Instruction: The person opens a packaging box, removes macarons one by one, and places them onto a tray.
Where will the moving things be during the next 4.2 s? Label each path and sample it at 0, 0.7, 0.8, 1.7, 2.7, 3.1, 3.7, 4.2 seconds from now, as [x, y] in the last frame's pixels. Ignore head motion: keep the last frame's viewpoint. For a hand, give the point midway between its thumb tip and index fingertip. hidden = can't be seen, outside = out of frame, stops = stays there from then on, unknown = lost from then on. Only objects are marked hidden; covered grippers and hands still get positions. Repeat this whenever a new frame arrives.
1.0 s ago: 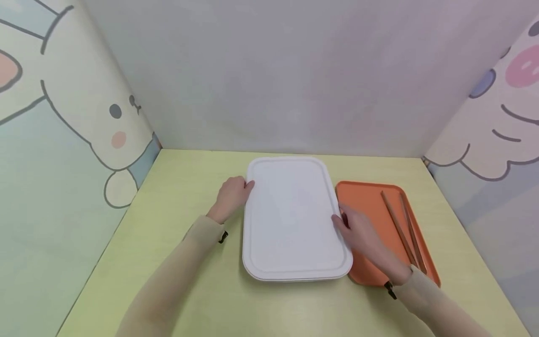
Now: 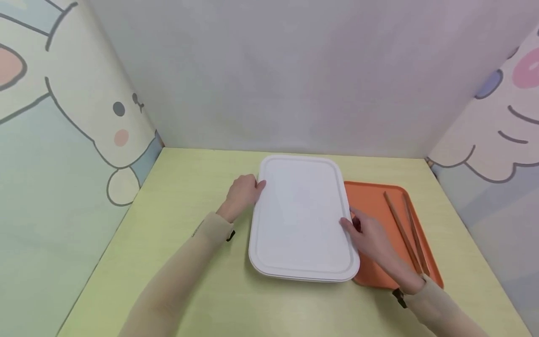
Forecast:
white box lid: [302, 216] [302, 215] [303, 216] [303, 216] [267, 192] [235, 186] [192, 192] [186, 201]
left hand: [259, 189] [258, 229] [257, 234] [254, 240] [210, 219] [172, 216] [129, 222] [125, 230]
right hand: [346, 216] [349, 230] [348, 232] [353, 234] [316, 221] [282, 216] [233, 225] [220, 237]

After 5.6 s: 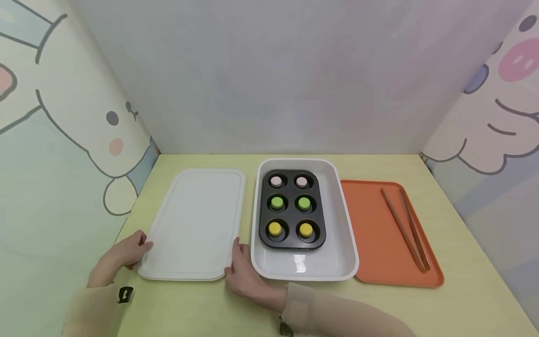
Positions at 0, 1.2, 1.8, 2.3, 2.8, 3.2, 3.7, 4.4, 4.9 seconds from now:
metal tongs: [409, 229] [409, 229] [409, 229] [409, 229] [409, 229] [407, 228] [406, 228] [407, 215] [391, 193]
left hand: [142, 248] [148, 230] [192, 200] [242, 193] [252, 209] [257, 213] stops
right hand: [230, 254] [222, 257] [279, 213] [339, 194] [406, 204] [407, 224] [405, 230] [412, 214] [397, 198]

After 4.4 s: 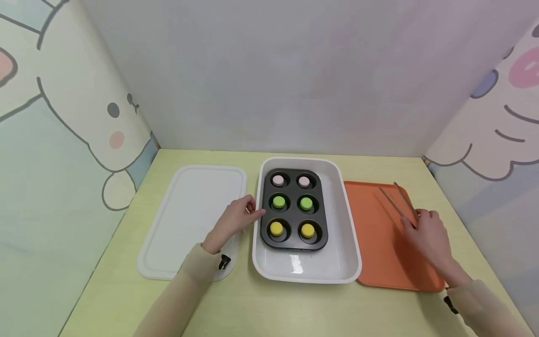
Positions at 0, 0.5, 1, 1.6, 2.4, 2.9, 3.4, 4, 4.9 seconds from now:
metal tongs: [413, 219] [399, 197] [369, 211] [361, 234] [359, 233] [362, 233] [387, 205] [421, 202] [419, 209]
yellow macaron: [307, 230] [307, 230] [307, 230] [307, 230] [308, 231] [309, 229] [333, 190] [374, 185] [372, 195]
right hand: [416, 218] [402, 201] [367, 217] [353, 239] [351, 242] [354, 241] [385, 210] [418, 206] [415, 213]

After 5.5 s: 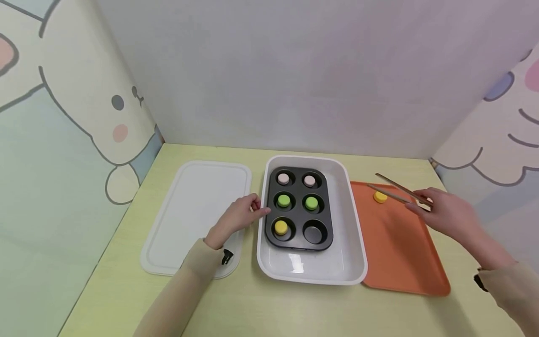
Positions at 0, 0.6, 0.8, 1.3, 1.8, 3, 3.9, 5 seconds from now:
metal tongs: [423, 202] [382, 200] [372, 199] [350, 212] [334, 223] [329, 225] [337, 213] [388, 190]
yellow macaron: [280, 227] [280, 227] [280, 227] [280, 227] [280, 227] [281, 227] [285, 208] [336, 172]
right hand: [414, 203] [373, 202] [362, 202] [338, 217] [324, 228] [320, 232] [327, 219] [380, 194]

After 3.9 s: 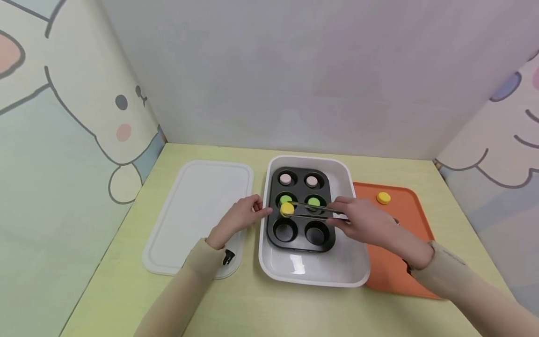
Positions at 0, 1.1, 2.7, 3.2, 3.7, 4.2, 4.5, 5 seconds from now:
metal tongs: [339, 214] [391, 191] [404, 208] [405, 207] [406, 196] [395, 191] [386, 193] [371, 203]
yellow macaron: [287, 209] [339, 173] [359, 193] stops
right hand: [329, 220] [383, 196] [399, 214] [396, 210] [401, 197] [388, 194] [379, 196] [363, 204]

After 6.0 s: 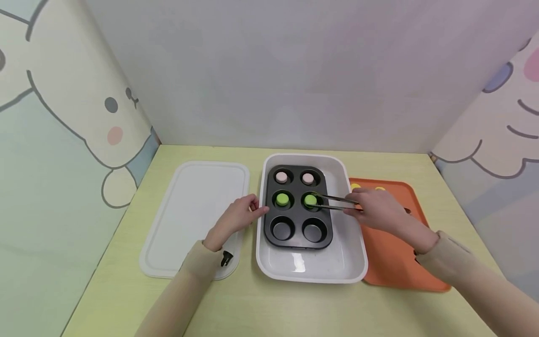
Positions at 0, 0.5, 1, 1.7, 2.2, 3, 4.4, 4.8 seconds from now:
metal tongs: [356, 205] [356, 205] [356, 204] [374, 196] [395, 194] [431, 203] [437, 236] [437, 235]
green macaron: [310, 200] [310, 200] [310, 199] [321, 184] [341, 176] [376, 178] [386, 211] [386, 211]
right hand: [348, 211] [347, 212] [348, 212] [364, 199] [386, 197] [425, 206] [431, 239] [429, 238]

